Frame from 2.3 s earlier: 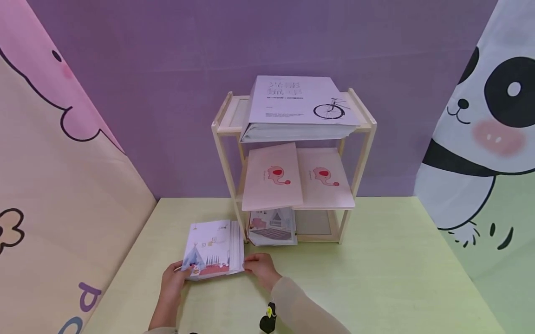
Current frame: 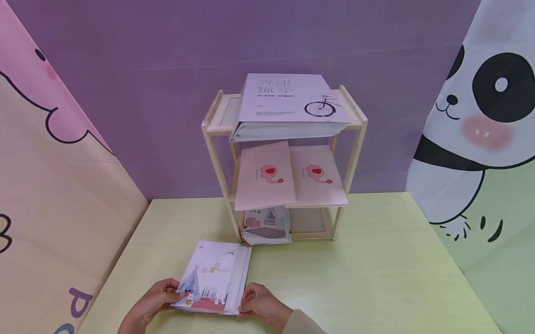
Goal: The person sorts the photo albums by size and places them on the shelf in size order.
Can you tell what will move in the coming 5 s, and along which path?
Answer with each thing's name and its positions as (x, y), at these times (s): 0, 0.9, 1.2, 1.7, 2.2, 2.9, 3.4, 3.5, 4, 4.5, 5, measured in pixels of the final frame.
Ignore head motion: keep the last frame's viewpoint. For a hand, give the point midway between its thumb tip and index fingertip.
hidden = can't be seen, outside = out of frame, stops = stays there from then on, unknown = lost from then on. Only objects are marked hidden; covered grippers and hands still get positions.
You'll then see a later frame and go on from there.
small white photo album with tent illustration: (214, 276) (230, 278) (235, 278) (245, 277) (254, 279) (265, 277) (273, 277) (275, 277) (283, 272) (289, 266) (290, 259)
left hand: (182, 289) (196, 290) (201, 290) (210, 288) (219, 289) (230, 289) (238, 288) (239, 288) (248, 285) (254, 279) (255, 272)
right hand: (235, 300) (250, 303) (256, 302) (267, 302) (277, 306) (289, 302) (297, 301) (298, 301) (307, 296) (313, 288) (314, 283)

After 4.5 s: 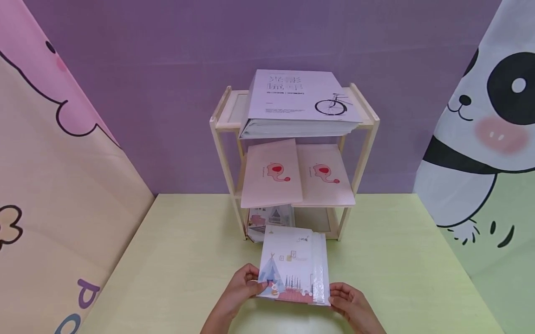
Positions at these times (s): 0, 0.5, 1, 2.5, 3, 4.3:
small white photo album with tent illustration: (293, 265) (295, 258) (297, 252) (300, 237) (302, 230) (307, 226)
left hand: (258, 277) (260, 270) (262, 262) (266, 245) (268, 238) (275, 229)
right hand: (317, 288) (318, 283) (318, 275) (324, 253) (324, 245) (327, 237)

